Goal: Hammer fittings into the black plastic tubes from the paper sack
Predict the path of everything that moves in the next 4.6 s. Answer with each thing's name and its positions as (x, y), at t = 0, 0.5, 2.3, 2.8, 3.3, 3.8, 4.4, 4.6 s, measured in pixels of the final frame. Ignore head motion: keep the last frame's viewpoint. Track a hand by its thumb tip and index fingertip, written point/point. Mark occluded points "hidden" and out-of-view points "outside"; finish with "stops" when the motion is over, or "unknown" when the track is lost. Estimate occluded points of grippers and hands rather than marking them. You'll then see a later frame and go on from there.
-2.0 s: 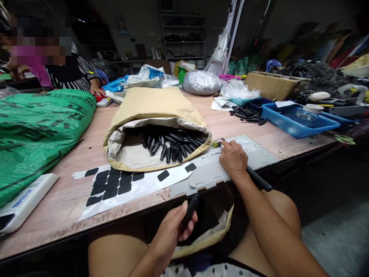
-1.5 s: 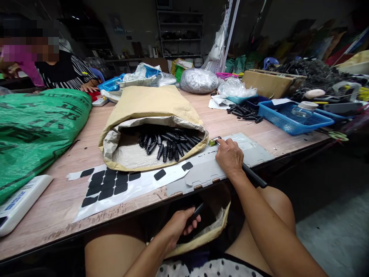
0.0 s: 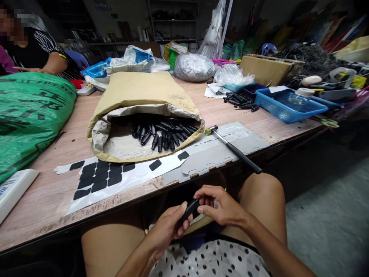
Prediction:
small hammer with black handle and yellow tip: (234, 148) (234, 148) (234, 148) (231, 144) (219, 158) (196, 179) (204, 175) (222, 160)
black plastic tube: (146, 138) (146, 138) (146, 138) (144, 137) (167, 160) stops
left hand: (189, 202)/(191, 220) (191, 205)/(188, 214) (176, 207)/(175, 208) (145, 141)/(142, 141) (169, 164)/(169, 161) (167, 163)/(166, 165) (166, 164)/(167, 159) (163, 165)/(165, 158)
right hand: (200, 210)/(195, 202) (195, 210)/(192, 204) (226, 169)/(220, 161) (225, 145)/(227, 143) (212, 158)/(213, 156) (192, 174)/(178, 159) (198, 167)/(187, 153) (215, 153)/(208, 142)

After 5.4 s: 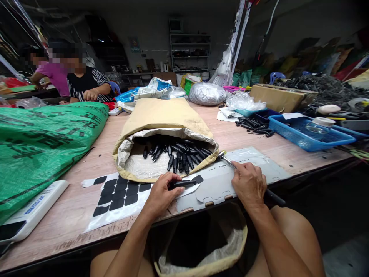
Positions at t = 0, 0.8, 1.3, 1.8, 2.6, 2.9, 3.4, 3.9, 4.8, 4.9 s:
small hammer with black handle and yellow tip: (250, 178) (251, 178) (252, 179) (251, 179) (251, 178) (252, 187) (220, 204) (222, 204) (255, 185) (255, 185)
black plastic tube: (182, 183) (218, 243) hidden hidden hidden hidden hidden hidden hidden hidden
black plastic tube: (145, 152) (145, 152) (145, 152) (143, 150) (185, 181) stops
left hand: (182, 187)/(181, 182) (210, 242)/(210, 236) (209, 254)/(209, 244) (148, 150)/(146, 154) (184, 185)/(184, 180) (183, 185)/(185, 180) (183, 184)/(186, 182) (183, 184)/(186, 182) (184, 186)/(183, 178) (184, 185)/(183, 178)
right hand: (239, 170)/(233, 162) (236, 168)/(233, 163) (235, 167)/(233, 163) (235, 167)/(233, 163) (234, 166)/(233, 161) (237, 169)/(233, 162) (208, 190)/(197, 179) (211, 190)/(198, 179) (190, 185)/(187, 178) (190, 184)/(186, 179)

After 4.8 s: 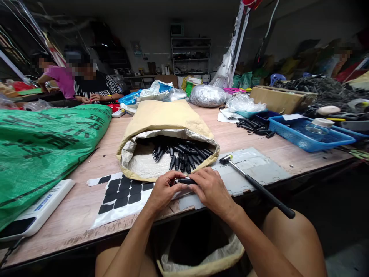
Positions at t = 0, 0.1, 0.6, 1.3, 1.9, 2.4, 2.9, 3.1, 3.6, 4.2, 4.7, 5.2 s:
black plastic tube: (184, 181) (186, 180) (186, 180) (190, 181) (191, 182) (190, 183) (186, 183) (187, 180) (189, 181) (187, 182) (198, 214) hidden
left hand: (186, 185)/(185, 178) (186, 184)/(186, 177) (184, 181)/(186, 182) (186, 185)/(186, 180) (187, 185)/(187, 181) (186, 185)/(188, 183) (182, 185)/(184, 184) (183, 182)/(185, 179) (185, 182)/(185, 178) (183, 183)/(185, 180) (160, 167)/(165, 169) (167, 167)/(167, 169)
right hand: (192, 184)/(189, 177) (192, 184)/(188, 178) (192, 183)/(191, 180) (197, 184)/(194, 179) (195, 185)/(192, 179) (192, 186)/(190, 180) (191, 185)/(187, 182) (191, 183)/(188, 179) (190, 184)/(188, 177) (189, 185)/(187, 183) (199, 219)/(197, 216) (206, 232)/(199, 224)

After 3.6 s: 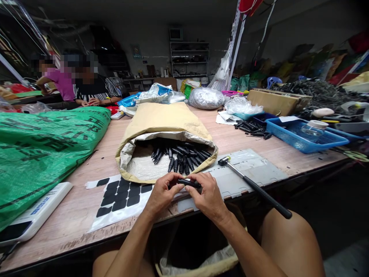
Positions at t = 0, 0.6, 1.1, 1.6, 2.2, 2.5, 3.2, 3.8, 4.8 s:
small hammer with black handle and yellow tip: (252, 184) (252, 184) (252, 184) (252, 184) (254, 184) (258, 188) (216, 206) (235, 199) (246, 189)
black plastic tube: (187, 183) (185, 184) (196, 216) hidden hidden hidden hidden hidden hidden
black plastic tube: (171, 165) (171, 165) (171, 165) (171, 165) (170, 164) (182, 178) (178, 184) (182, 182) (183, 181)
left hand: (183, 184)/(184, 180) (181, 185)/(184, 182) (159, 169)/(164, 171) (166, 169)/(166, 171) (170, 167)/(167, 170) (181, 182)/(181, 178) (183, 185)/(182, 186) (184, 182)/(185, 183) (181, 177)/(176, 189)
right hand: (189, 186)/(186, 179) (188, 187)/(185, 184) (197, 221)/(195, 218) (205, 234)/(198, 227) (237, 170)/(238, 167) (241, 174)/(242, 172) (200, 193)/(189, 179) (217, 183)/(209, 171) (225, 176)/(219, 169)

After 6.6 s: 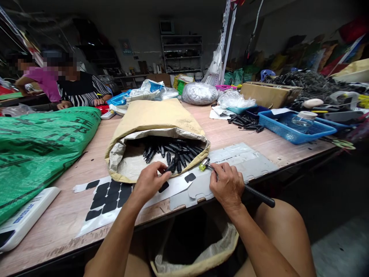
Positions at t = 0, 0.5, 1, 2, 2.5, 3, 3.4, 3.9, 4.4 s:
small hammer with black handle and yellow tip: (238, 183) (237, 188) (209, 192) (241, 181) (243, 182) (242, 181) (242, 181) (241, 180) (240, 183)
black plastic tube: (168, 169) (174, 180) (171, 181) (174, 180) (206, 243) hidden hidden hidden hidden
black plastic tube: (168, 158) (168, 158) (168, 158) (168, 158) (168, 158) (168, 158) (170, 160) (167, 168) (176, 180)
left hand: (169, 172)/(167, 171) (177, 184)/(176, 180) (177, 183)/(176, 184) (175, 181)/(178, 180) (200, 238)/(204, 238) unknown
right hand: (216, 171)/(212, 165) (217, 169)/(212, 162) (193, 183)/(181, 175) (220, 167)/(216, 161) (220, 167)/(216, 161) (219, 167)/(216, 161) (220, 167)/(216, 161) (220, 167)/(216, 161) (218, 166)/(213, 159)

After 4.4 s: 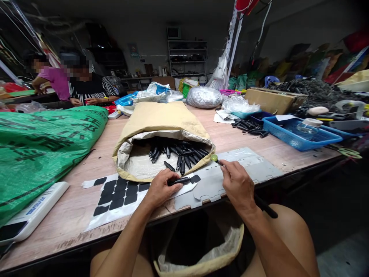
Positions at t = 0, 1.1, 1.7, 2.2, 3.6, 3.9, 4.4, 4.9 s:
small hammer with black handle and yellow tip: (244, 186) (243, 182) (243, 180) (245, 181) (228, 190) (213, 192) (216, 192) (248, 183)
black plastic tube: (180, 181) (180, 182) (190, 198) hidden hidden hidden hidden hidden
black plastic tube: (170, 166) (170, 166) (170, 166) (170, 166) (178, 180) stops
left hand: (181, 184)/(180, 181) (179, 185)/(181, 180) (189, 201)/(192, 199) (199, 246)/(202, 230) (181, 183)/(180, 180) (182, 183)/(179, 180) (180, 182)/(179, 179) (178, 184)/(179, 180)
right hand: (223, 168)/(218, 162) (222, 167)/(216, 162) (223, 168)/(218, 163) (222, 168)/(219, 163) (209, 173)/(202, 167) (194, 179)/(185, 172) (198, 180)/(189, 174) (226, 168)/(222, 164)

